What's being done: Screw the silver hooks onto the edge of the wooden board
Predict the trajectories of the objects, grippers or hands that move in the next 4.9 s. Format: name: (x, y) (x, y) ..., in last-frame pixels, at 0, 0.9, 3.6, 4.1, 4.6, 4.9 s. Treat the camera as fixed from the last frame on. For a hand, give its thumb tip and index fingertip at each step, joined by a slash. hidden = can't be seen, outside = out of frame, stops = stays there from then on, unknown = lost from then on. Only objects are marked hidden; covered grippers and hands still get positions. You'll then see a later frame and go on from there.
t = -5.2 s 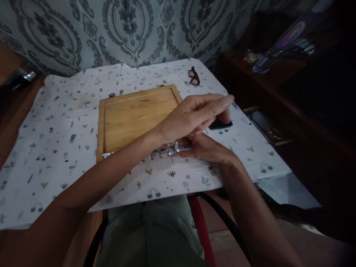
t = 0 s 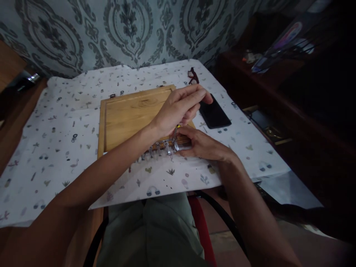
yellow and black screwdriver: (179, 127) hidden (198, 125) (201, 126) (184, 123) (165, 118)
left hand: (213, 83)/(208, 104) (206, 79)/(206, 110) (189, 217)/(184, 220) (206, 227)/(204, 224) (223, 57)/(214, 103) unknown
right hand: (173, 153)/(169, 140) (173, 152)/(169, 140) (172, 127)/(181, 122) (177, 128)/(180, 125) unknown

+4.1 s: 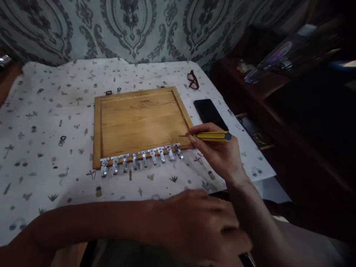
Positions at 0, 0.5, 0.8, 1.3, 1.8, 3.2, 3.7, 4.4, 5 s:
yellow and black screwdriver: (211, 136) (207, 138) (201, 139) hidden hidden hidden hidden hidden hidden

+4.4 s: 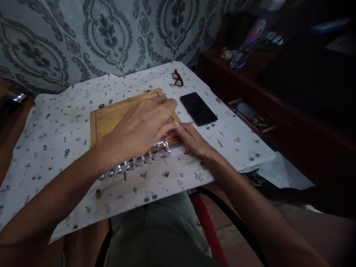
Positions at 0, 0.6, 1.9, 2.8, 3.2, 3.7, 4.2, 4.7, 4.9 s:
left hand: (171, 119)/(166, 122) (171, 120)/(167, 124) (167, 122)/(166, 129) (168, 121)/(165, 127) (167, 122)/(163, 128) (164, 122)/(161, 128) (175, 123)/(166, 124) (161, 122)/(164, 129) (160, 122)/(163, 128)

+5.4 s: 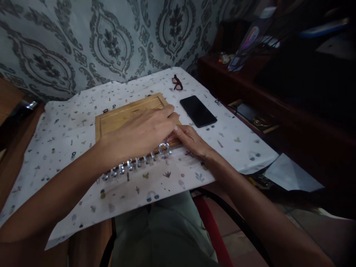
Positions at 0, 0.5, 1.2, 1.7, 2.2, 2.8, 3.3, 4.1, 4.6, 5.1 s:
left hand: (159, 126)/(165, 133) (158, 124)/(165, 130) (164, 127)/(167, 137) (156, 124)/(160, 131) (156, 127)/(155, 134) (155, 129)/(157, 135) (152, 131)/(159, 136) (155, 127)/(156, 134) (157, 130)/(160, 135) (156, 132)/(159, 137)
right hand: (172, 125)/(163, 137) (171, 125)/(163, 137) (170, 126)/(163, 138) (170, 125)/(162, 137) (159, 129)/(155, 143) (160, 130)/(155, 142) stops

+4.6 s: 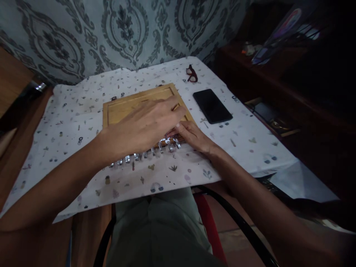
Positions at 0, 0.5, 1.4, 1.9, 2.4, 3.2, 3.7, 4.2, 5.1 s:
left hand: (170, 121)/(172, 126) (169, 122)/(170, 128) (169, 120)/(170, 128) (167, 121)/(173, 128) (168, 120)/(171, 129) (168, 122)/(168, 131) (175, 124)/(171, 134) (173, 121)/(175, 132) (173, 119)/(171, 125)

